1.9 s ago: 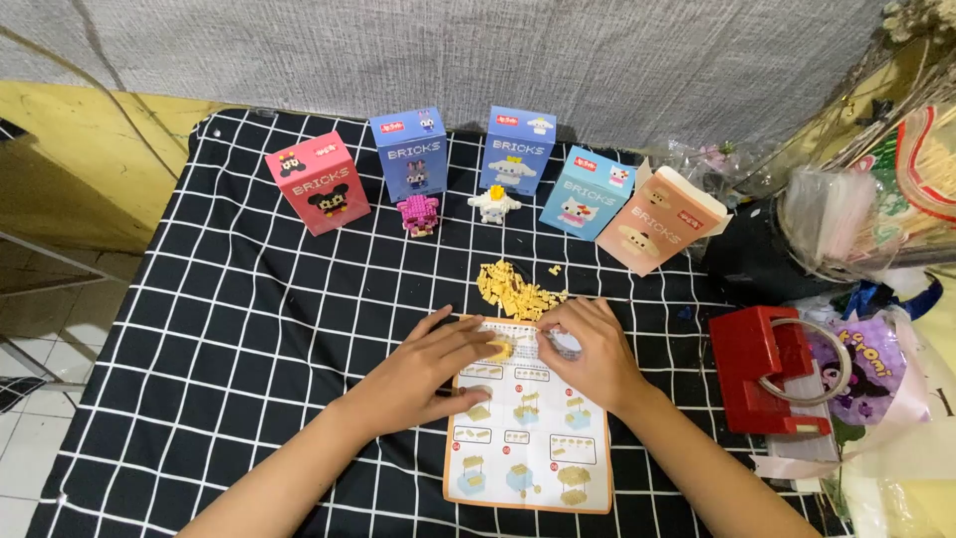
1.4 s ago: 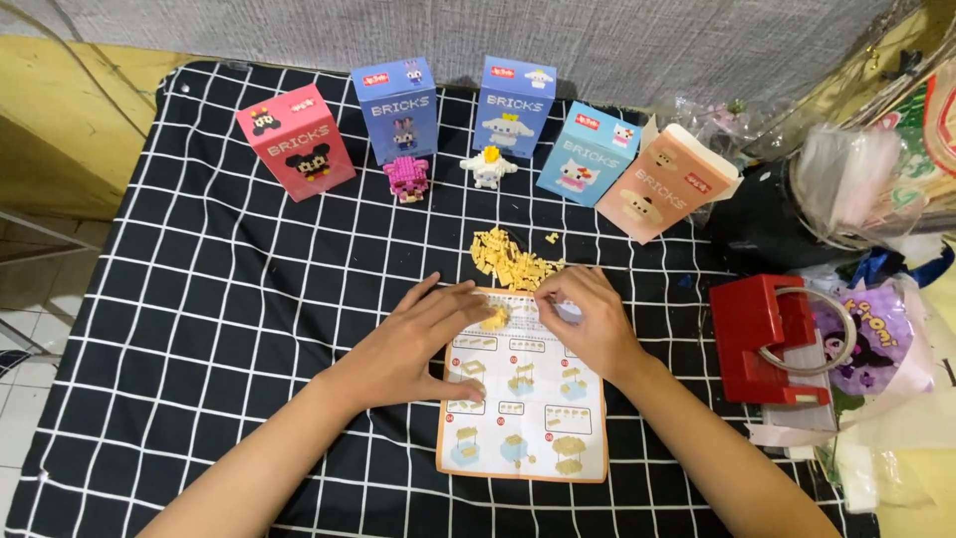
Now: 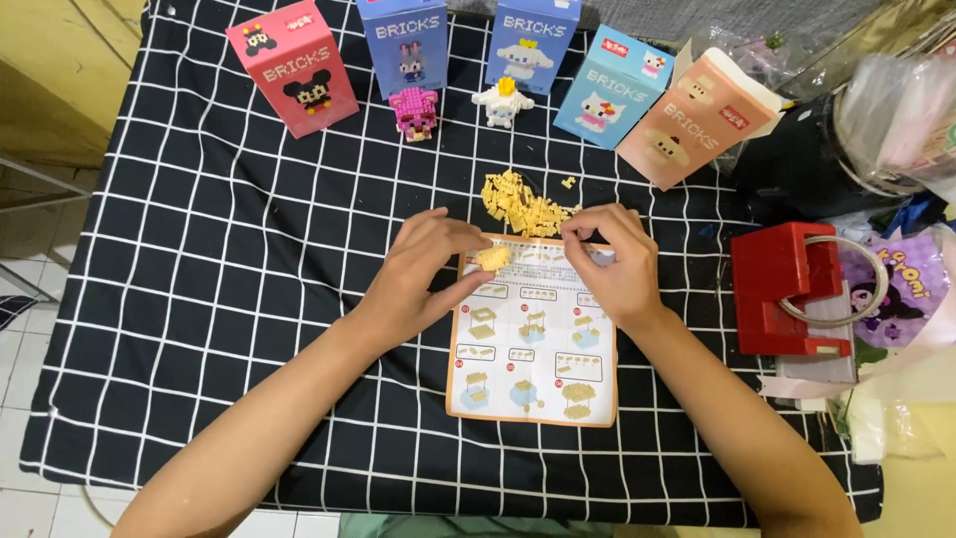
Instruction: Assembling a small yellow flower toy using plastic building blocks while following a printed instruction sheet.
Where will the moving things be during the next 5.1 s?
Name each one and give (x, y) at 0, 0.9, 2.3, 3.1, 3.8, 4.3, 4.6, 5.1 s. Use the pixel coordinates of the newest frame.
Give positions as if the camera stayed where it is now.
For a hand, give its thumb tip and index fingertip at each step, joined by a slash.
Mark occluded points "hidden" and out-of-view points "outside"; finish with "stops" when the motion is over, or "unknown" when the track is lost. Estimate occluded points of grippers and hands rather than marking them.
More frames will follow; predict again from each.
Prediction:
partly built yellow brick model: (493, 259) (497, 268) (497, 277) (495, 278) (496, 280) (502, 319) stops
left hand: (490, 278)/(493, 247) (492, 285)/(494, 257) (492, 289)/(501, 268) (487, 287)/(499, 267) (490, 292)/(499, 271) (497, 334)/(507, 314) (498, 367)/(504, 307) (497, 371)/(505, 311)

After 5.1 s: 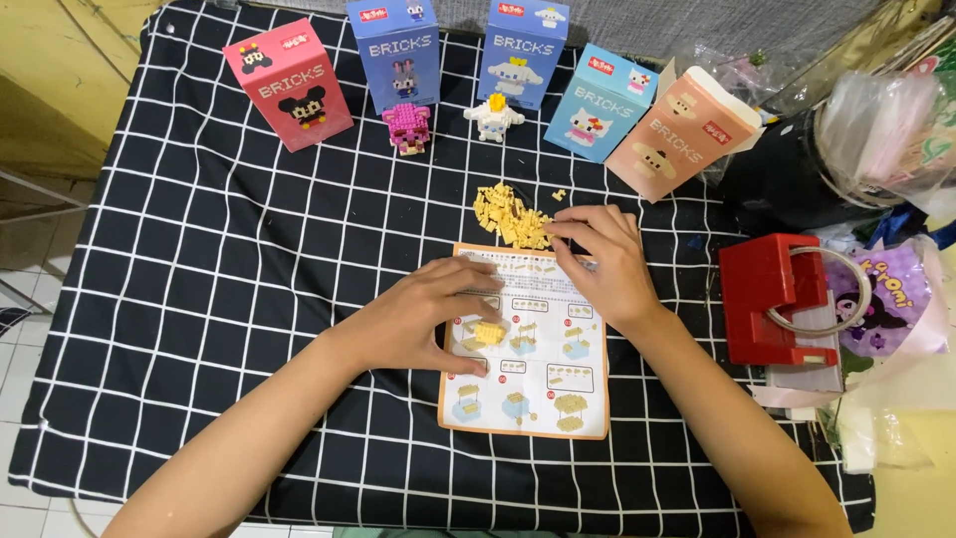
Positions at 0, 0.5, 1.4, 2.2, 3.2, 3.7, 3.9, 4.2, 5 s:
partly built yellow brick model: (488, 332) (488, 335) (484, 302) (485, 308) (480, 306) (486, 303) (484, 312) (483, 318) (479, 322)
left hand: (487, 382)/(496, 322) (487, 357)/(494, 327) (479, 320)/(492, 301) (481, 322)/(492, 292) (491, 326)/(499, 302) (493, 326)/(500, 292) (494, 343)/(500, 300) (483, 343)/(494, 307) (482, 343)/(486, 311)
right hand: (556, 237)/(547, 231) (568, 230)/(563, 219) (570, 232)/(560, 220) (510, 312)/(503, 300) (566, 237)/(552, 234) (567, 225)/(553, 225) (562, 226)/(550, 227) (563, 224)/(550, 225) (534, 287)/(520, 274)

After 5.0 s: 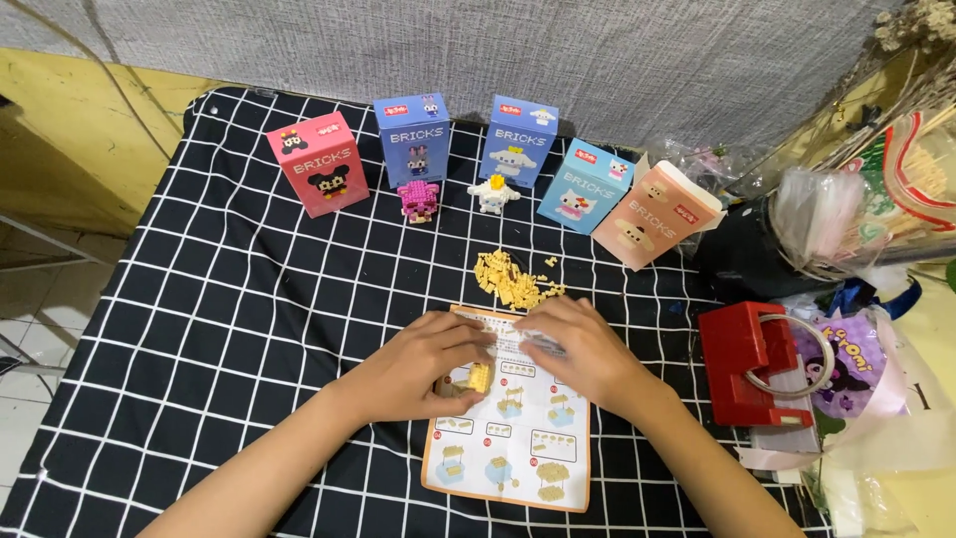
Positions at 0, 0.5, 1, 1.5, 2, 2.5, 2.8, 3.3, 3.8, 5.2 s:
partly built yellow brick model: (480, 378) (477, 379) (475, 378) (475, 379) (474, 379) (476, 368) (479, 359) (483, 365) (485, 368) (475, 333)
left hand: (481, 399)/(485, 368) (489, 404)/(484, 370) (487, 402)/(480, 370) (487, 403)/(482, 369) (485, 404)/(482, 368) (480, 392)/(483, 360) (479, 384)/(487, 346) (483, 389)/(492, 352) (482, 385)/(491, 355) (469, 352)/(484, 311)
right hand: (530, 347)/(517, 334) (530, 294)/(519, 291) (537, 283)/(518, 288) (530, 283)/(512, 280) (523, 283)/(519, 285) (515, 306)/(513, 308) (506, 371)/(501, 361) (499, 369)/(494, 347) (499, 370)/(495, 355) (527, 351)/(514, 351)

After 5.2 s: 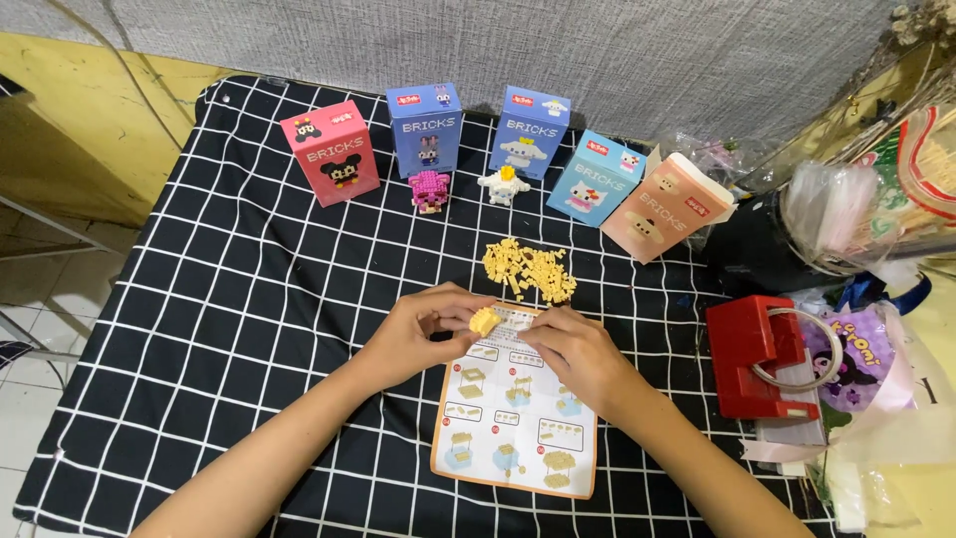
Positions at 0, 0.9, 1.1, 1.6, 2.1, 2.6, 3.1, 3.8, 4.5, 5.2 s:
partly built yellow brick model: (484, 321) (491, 338) (489, 332) (490, 338) (491, 343) (493, 339) (495, 348) (466, 297) (470, 296) (485, 316)
left hand: (478, 340)/(493, 300) (487, 351)/(497, 324) (486, 347)/(494, 317) (487, 352)/(495, 323) (489, 365)/(498, 323) (495, 357)/(500, 323) (490, 367)/(505, 336) (455, 306)/(482, 268) (454, 295)/(478, 278) (473, 317)/(493, 304)
right hand: (535, 340)/(522, 341) (509, 345)/(506, 331) (509, 344)/(503, 328) (508, 345)/(504, 333) (508, 353)/(506, 343) (511, 347)/(508, 331) (566, 287)/(560, 285) (541, 263)/(539, 264) (540, 276)/(535, 275) (507, 319)/(493, 317)

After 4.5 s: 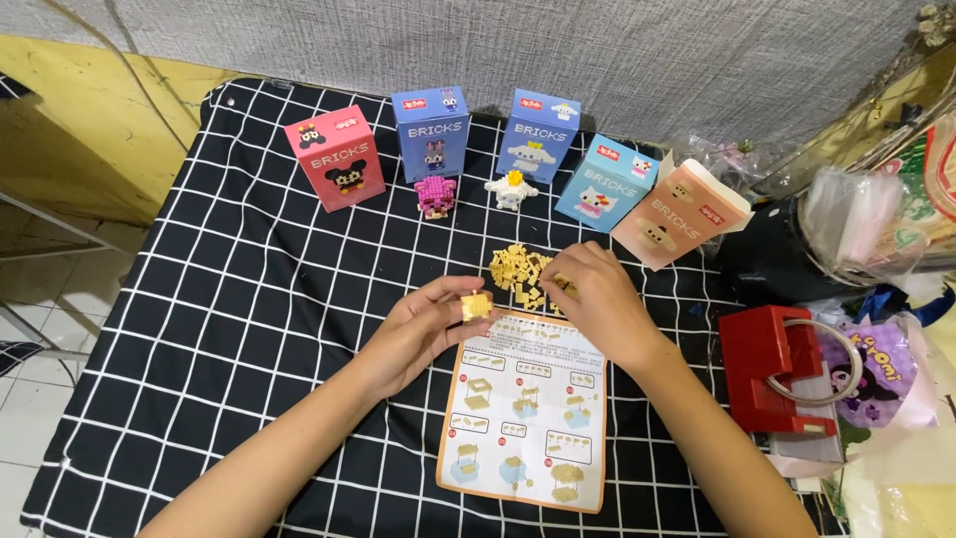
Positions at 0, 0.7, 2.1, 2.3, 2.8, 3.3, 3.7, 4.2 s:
partly built yellow brick model: (476, 306) (491, 328) (489, 332) (489, 326) (485, 322) (484, 330) (485, 331) (494, 332)
left hand: (460, 306)/(485, 287) (479, 329)/(500, 314) (474, 329)/(503, 315) (469, 315)/(500, 308) (470, 315)/(497, 309) (473, 318)/(500, 314) (476, 320)/(502, 314) (500, 340)/(508, 311)
right hand: (548, 284)/(543, 284) (514, 333)/(500, 330) (530, 330)/(519, 316) (551, 299)/(539, 283) (515, 327)/(492, 310) (502, 340)/(489, 326) (503, 341)/(494, 334) (517, 337)/(500, 333)

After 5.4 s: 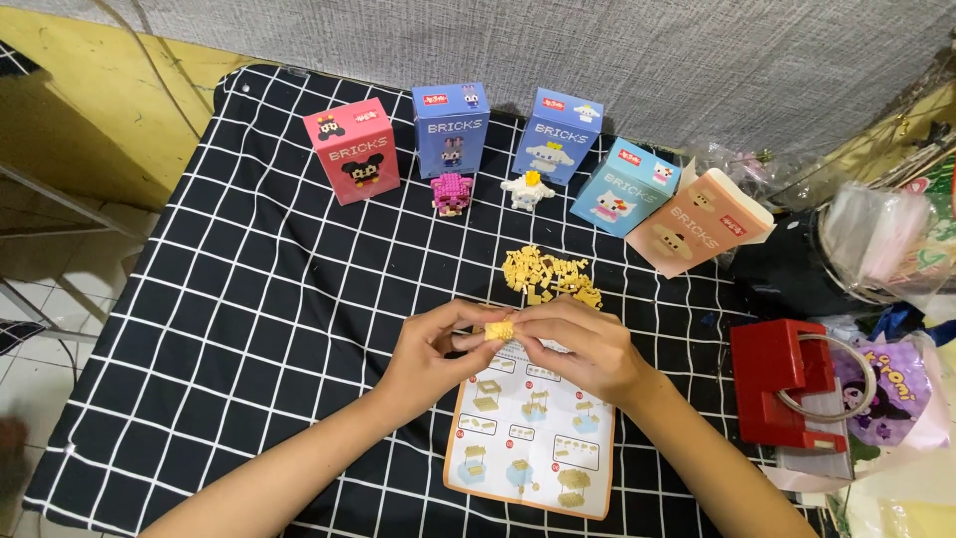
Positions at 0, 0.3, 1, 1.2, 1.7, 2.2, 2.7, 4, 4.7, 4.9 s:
left hand: (506, 348)/(511, 314) (509, 351)/(512, 317) (507, 348)/(511, 314) (506, 348)/(510, 314) (505, 354)/(510, 321) (493, 326)/(497, 295) (506, 334)/(509, 311) (506, 342)/(503, 317) (504, 354)/(498, 332) (502, 356)/(494, 334)
right hand: (517, 336)/(514, 337) (518, 335)/(515, 338) (517, 334)/(509, 337) (515, 334)/(507, 337) (520, 339)/(508, 337) (551, 292)/(541, 287) (553, 279)/(536, 272) (561, 279)/(522, 260) (575, 291)/(565, 303) (565, 316)/(560, 316)

